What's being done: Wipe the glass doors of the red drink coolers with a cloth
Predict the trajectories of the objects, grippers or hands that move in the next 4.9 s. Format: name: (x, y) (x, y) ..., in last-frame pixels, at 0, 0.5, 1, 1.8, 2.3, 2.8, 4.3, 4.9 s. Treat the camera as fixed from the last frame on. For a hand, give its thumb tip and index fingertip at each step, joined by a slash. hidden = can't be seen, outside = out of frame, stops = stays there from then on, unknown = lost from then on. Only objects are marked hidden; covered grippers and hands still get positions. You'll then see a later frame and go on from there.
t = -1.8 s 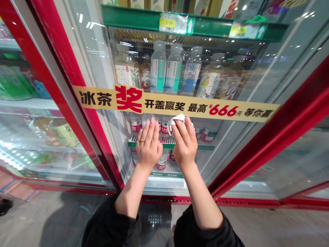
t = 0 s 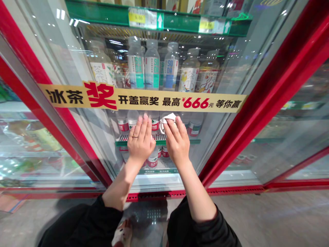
crumpled white cloth: (168, 121) (172, 119) (175, 120) (185, 123) (191, 122) (197, 122) (209, 122) (211, 123)
left hand: (149, 136)/(150, 120) (149, 136)/(150, 120) (149, 136)/(150, 120) (149, 136)/(151, 120) (148, 136)/(151, 121) (156, 137)/(164, 122) (169, 134)/(179, 117) (168, 134)/(180, 118)
right hand: (168, 134)/(161, 123) (173, 132)/(169, 119) (176, 134)/(171, 121) (185, 136)/(184, 123) (189, 136)/(190, 122) (194, 135)/(197, 123) (206, 135)/(210, 122) (208, 136)/(211, 121)

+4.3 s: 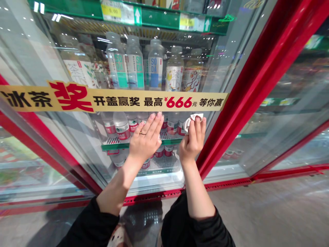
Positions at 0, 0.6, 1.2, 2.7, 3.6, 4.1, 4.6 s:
crumpled white cloth: (194, 121) (196, 122) (197, 117) (205, 122) (200, 126) (197, 125) (188, 127)
left hand: (156, 135)/(163, 118) (155, 135)/(163, 118) (175, 131)/(190, 114) (177, 131)/(192, 114) (177, 131)/(191, 114) (177, 131)/(191, 115) (168, 138)/(181, 123)
right hand: (192, 134)/(193, 121) (194, 135)/(195, 120) (194, 130)/(196, 114) (202, 130)/(203, 119) (203, 132)/(201, 123) (199, 132)/(195, 123) (188, 132)/(183, 125)

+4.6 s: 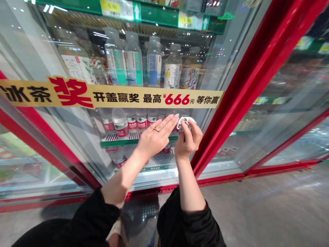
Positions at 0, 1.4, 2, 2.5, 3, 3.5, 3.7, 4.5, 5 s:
crumpled white cloth: (186, 123) (166, 127) (151, 126) (152, 125) (149, 126) (139, 132) (133, 125) (146, 128) (138, 129)
left hand: (166, 134)/(178, 119) (131, 145)/(133, 132) (128, 145)/(127, 130) (129, 145)/(127, 131) (123, 144)/(121, 131) (114, 142)/(107, 127) (113, 142)/(107, 128) (120, 140)/(110, 128) (121, 141)/(112, 128)
right hand: (186, 129)/(181, 121) (164, 137)/(161, 127) (150, 137)/(143, 126) (152, 137)/(145, 124) (149, 139)/(142, 126) (139, 142)/(129, 131) (134, 137)/(122, 127) (148, 138)/(136, 129) (143, 138)/(129, 130)

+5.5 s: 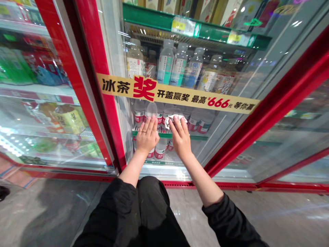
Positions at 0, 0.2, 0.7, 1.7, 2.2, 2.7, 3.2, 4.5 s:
crumpled white cloth: (175, 121) (171, 114) (169, 111) (152, 117) (139, 113) (129, 113) (123, 115) (129, 122)
left hand: (155, 132)/(156, 119) (155, 132)/(156, 118) (153, 133)/(156, 119) (128, 128)/(132, 114) (128, 129)/(129, 116) (122, 130)/(113, 117) stops
right hand: (175, 130)/(169, 119) (172, 125)/(163, 115) (169, 121)/(160, 109) (155, 127)/(143, 116) (142, 123)/(129, 113) (132, 124)/(120, 114) (126, 126)/(114, 114) (130, 132)/(121, 121)

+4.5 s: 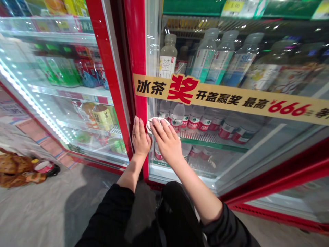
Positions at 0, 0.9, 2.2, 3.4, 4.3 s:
crumpled white cloth: (157, 125) (174, 126) (177, 123) (179, 127) (191, 127)
left hand: (148, 134)/(140, 119) (147, 136)/(140, 123) (147, 137)/(138, 124) (159, 118)/(165, 101) (158, 118)/(165, 101)
right hand: (158, 135)/(151, 123) (172, 136)/(166, 123) (176, 134)/(169, 121) (181, 139)/(172, 125) (191, 137)/(186, 123)

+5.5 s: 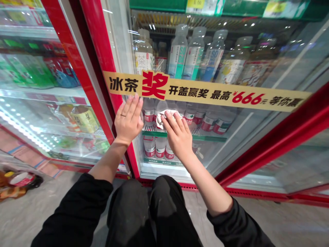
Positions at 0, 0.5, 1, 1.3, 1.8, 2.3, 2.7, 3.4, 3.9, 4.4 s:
crumpled white cloth: (168, 118) (177, 119) (170, 113) (177, 122) (187, 121) (190, 122) (188, 118) (201, 123) stops
left hand: (138, 117)/(142, 98) (138, 118)/(141, 99) (137, 118)/(140, 99) (139, 118)/(140, 98) (161, 120)/(173, 99) (163, 120)/(171, 100) stops
right hand: (171, 128)/(160, 116) (179, 130)/(169, 118) (174, 125)/(162, 112) (179, 133)/(170, 119) (190, 134)/(182, 119) (191, 134)/(182, 119) (188, 131)/(181, 115) (200, 136)/(196, 118) (196, 136)/(193, 117) (200, 137)/(194, 118)

